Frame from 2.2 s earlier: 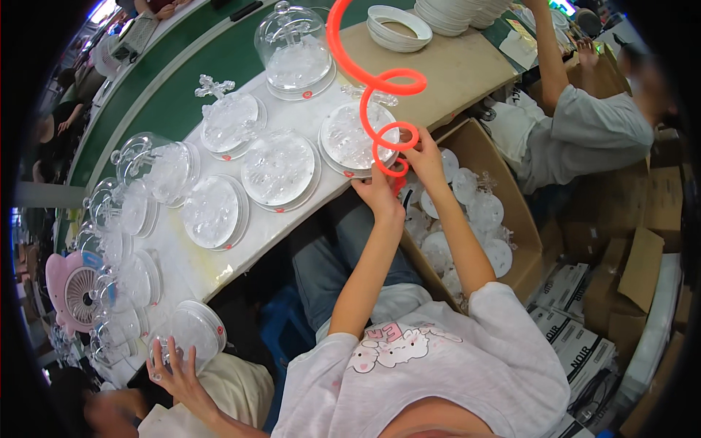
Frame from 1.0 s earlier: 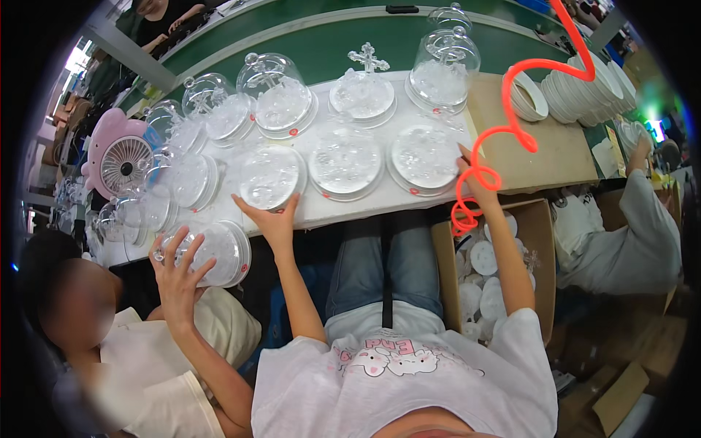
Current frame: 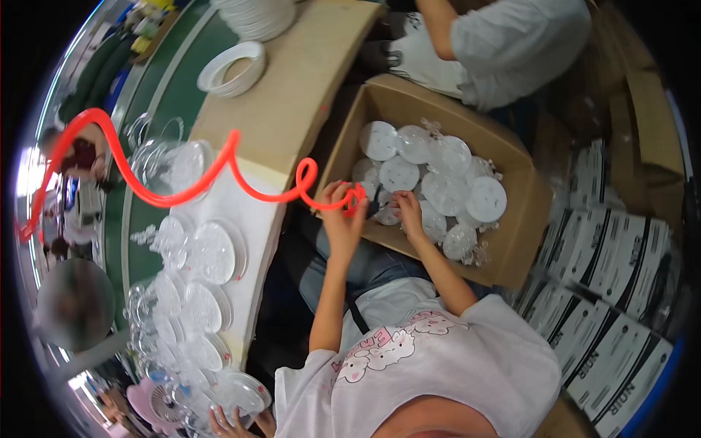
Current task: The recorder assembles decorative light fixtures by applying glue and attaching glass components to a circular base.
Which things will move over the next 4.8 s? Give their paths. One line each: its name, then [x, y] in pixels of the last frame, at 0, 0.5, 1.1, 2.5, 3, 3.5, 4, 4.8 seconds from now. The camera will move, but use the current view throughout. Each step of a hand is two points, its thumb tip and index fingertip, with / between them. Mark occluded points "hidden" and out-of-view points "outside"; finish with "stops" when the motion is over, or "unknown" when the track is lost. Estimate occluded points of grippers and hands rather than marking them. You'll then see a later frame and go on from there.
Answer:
blue air gun with orange coiled hose: [375, 206] [377, 216] [385, 216] [427, 231] [418, 232] [424, 231] [410, 246] [447, 246]
crystal ornament on round disc: [414, 143] [414, 143] [414, 143] [380, 169] [370, 173] [372, 175] [368, 177] [253, 127]
left hand: [372, 200]/[357, 184] [302, 331]/[306, 328] [380, 178]/[381, 172] [360, 166]/[370, 161] [348, 171]/[363, 164] [348, 175]/[358, 166] [344, 171]/[358, 165] [215, 147]/[220, 144]
right hand: [401, 195]/[399, 193] [370, 207]/[360, 213] [384, 228]/[388, 217] [429, 239]/[432, 238] [420, 245]/[423, 240] [421, 247]/[422, 240] [418, 263]/[419, 257] [441, 266]/[440, 257]

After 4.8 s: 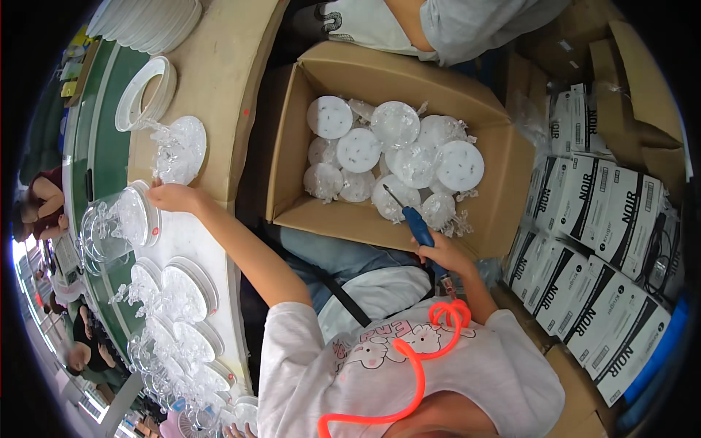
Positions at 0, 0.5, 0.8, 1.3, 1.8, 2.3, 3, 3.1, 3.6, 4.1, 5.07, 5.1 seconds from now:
blue air gun with orange coiled hose: [418, 228] [441, 223] [443, 225] [410, 233] [390, 230] [413, 222] [386, 234] [386, 224] [377, 227] [415, 214] [403, 217] [407, 219]
crystal ornament on round disc: [394, 124] [389, 125] [406, 129] [365, 146] [347, 154] [343, 154] [336, 157] [336, 157] [332, 159] [325, 134] [214, 79] [218, 77]
left hand: [147, 193]/[152, 183] [363, 126]/[363, 127] [386, 118]/[389, 125] [339, 139]/[356, 138] [313, 154]/[335, 145] [310, 156]/[329, 145] [307, 157]/[326, 148] [306, 158]/[325, 148] [305, 160]/[324, 148] [279, 145]/[303, 120] [215, 98]/[193, 105] [239, 100]/[212, 106]
right hand: [415, 251]/[412, 240] [436, 246]/[431, 233] [436, 246]/[433, 234] [409, 252]/[410, 238] [394, 251]/[393, 238] [417, 244]/[413, 234] [393, 252]/[392, 245] [389, 248]/[389, 242] [385, 246]/[388, 233] [411, 234]/[412, 228] [403, 236]/[404, 230] [406, 238]/[407, 232]

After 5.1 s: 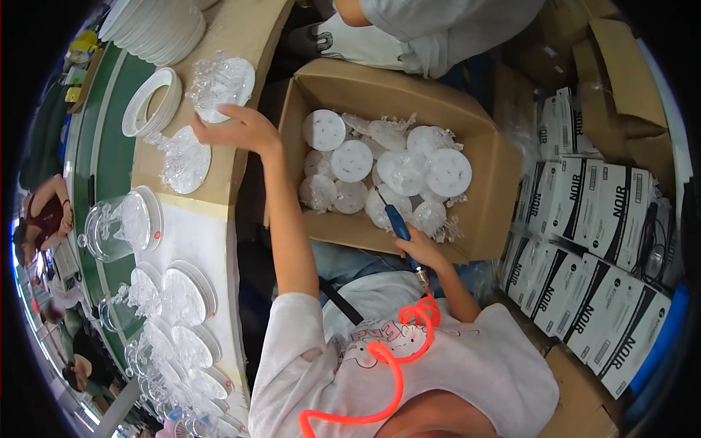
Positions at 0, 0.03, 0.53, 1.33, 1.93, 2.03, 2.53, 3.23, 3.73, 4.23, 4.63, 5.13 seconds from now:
blue air gun with orange coiled hose: [398, 223] [402, 225] [464, 246] [513, 247] [367, 229] [375, 226] [381, 227] [382, 213] [380, 220] [373, 219] [380, 222] [406, 203]
crystal ornament on round disc: [448, 172] [448, 172] [449, 172] [475, 163] [330, 165] [340, 163] [327, 161] [328, 164] [323, 166] [320, 165] [320, 165] [315, 161]
left hand: [225, 105]/[204, 111] [247, 108]/[222, 112] [460, 199]/[465, 152] [465, 191]/[469, 145] [318, 161]/[332, 158] [321, 160]/[335, 157] [306, 163]/[322, 153] [302, 163]/[322, 151] [300, 164]/[320, 152] [296, 167]/[314, 151] [296, 169]/[313, 152] [288, 167]/[308, 148]
right hand: [398, 241]/[399, 236] [401, 243]/[402, 238] [457, 262]/[460, 265] [495, 264]/[495, 250] [376, 248]/[372, 240] [380, 245]/[378, 238] [384, 244]/[380, 235] [384, 235]/[385, 229] [386, 239]/[384, 233] [379, 239]/[377, 230] [386, 242]/[384, 234] [401, 221]/[398, 215]

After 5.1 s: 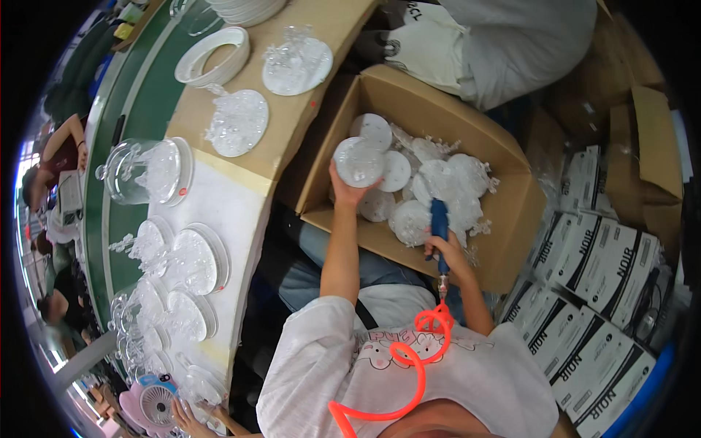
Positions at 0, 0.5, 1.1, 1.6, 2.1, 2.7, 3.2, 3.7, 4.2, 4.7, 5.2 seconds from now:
blue air gun with orange coiled hose: [439, 222] [454, 228] [482, 247] [489, 250] [491, 261] [435, 248] [415, 245] [420, 243] [421, 239] [403, 237] [426, 234]
crystal ornament on round disc: [358, 161] [239, 194] [211, 177] [225, 176] stops
crystal ornament on round disc: [437, 182] [437, 182] [437, 182] [437, 182] [445, 185] [400, 171] [377, 173] [372, 173] [368, 173] stops
left hand: [334, 159]/[357, 147] [202, 223]/[224, 181] [199, 207]/[201, 208] [382, 164]/[373, 150] [441, 168]/[433, 167] [380, 160]/[395, 160] [352, 165]/[368, 162] unknown
right hand: [431, 238]/[429, 232] [442, 244]/[439, 235] [471, 260]/[468, 251] [474, 264]/[473, 256] [479, 272]/[476, 264] [432, 269]/[431, 254] [417, 262]/[417, 251] [420, 260]/[419, 252] [421, 256]/[420, 250] [406, 255]/[408, 248] [427, 255]/[420, 247]

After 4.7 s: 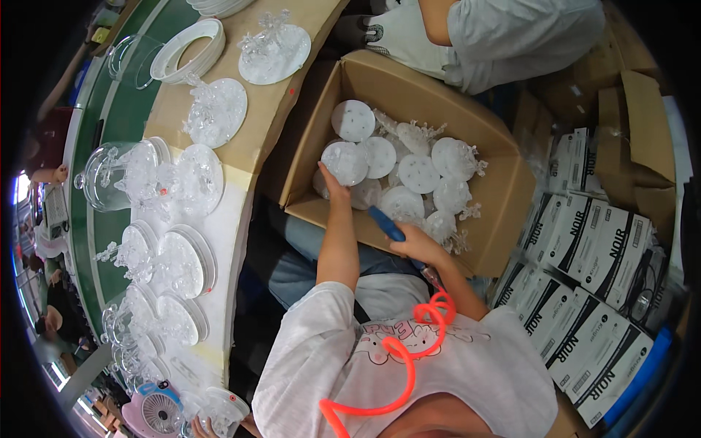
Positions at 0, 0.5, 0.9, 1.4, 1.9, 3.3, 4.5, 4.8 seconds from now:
blue air gun with orange coiled hose: [387, 224] [410, 220] [398, 223] [387, 213] [317, 222] stops
crystal ornament on round disc: [344, 163] [342, 163] [345, 163] [300, 203] [284, 301] [288, 305] [337, 260] [336, 252]
white plastic ring base: hidden hidden hidden [187, 52] [187, 52] [352, 218] [336, 228] [331, 233]
left hand: [318, 162]/[334, 153] [316, 162]/[332, 153] [319, 160]/[336, 150] [272, 213]/[289, 196] [269, 322]/[273, 302] [253, 306]/[271, 284] [308, 253]/[328, 236] [301, 260]/[312, 238]
right hand: [392, 244]/[393, 235] [413, 242]/[406, 234] [401, 239]/[397, 234] [381, 213]/[401, 225] [218, 96]/[229, 87] [376, 151]/[374, 174] [355, 293]/[354, 249] [371, 261]/[371, 218]

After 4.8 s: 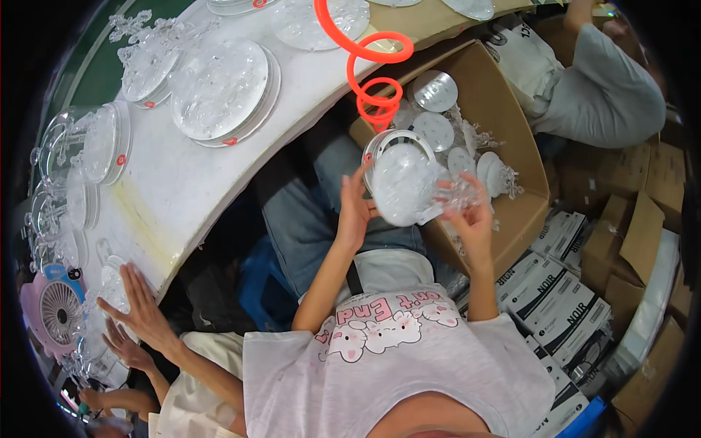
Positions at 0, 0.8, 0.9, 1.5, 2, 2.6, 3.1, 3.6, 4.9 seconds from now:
crystal ornament on round disc: [406, 184] [409, 168] [410, 170] [400, 168] [297, 222] [137, 204] [140, 197] stops
white plastic ring base: [399, 165] [397, 170] [399, 171] [390, 167] [290, 222] [147, 204] [151, 196] stops
white plastic ring base: outside outside outside outside outside outside outside outside [284, 203]
left hand: [351, 176]/[367, 162] [382, 191]/[369, 167] [383, 192]/[369, 167] [379, 192]/[367, 170] [290, 273]/[257, 244] [176, 242]/[164, 239] [250, 241]/[243, 229] [268, 241]/[265, 230] [277, 276]/[271, 233]
right hand: [445, 210]/[462, 171] [445, 189]/[454, 154] [445, 192]/[454, 157] [431, 194]/[442, 163] [339, 292]/[324, 225] [127, 199]/[104, 156] [494, 5]/outside outside outside

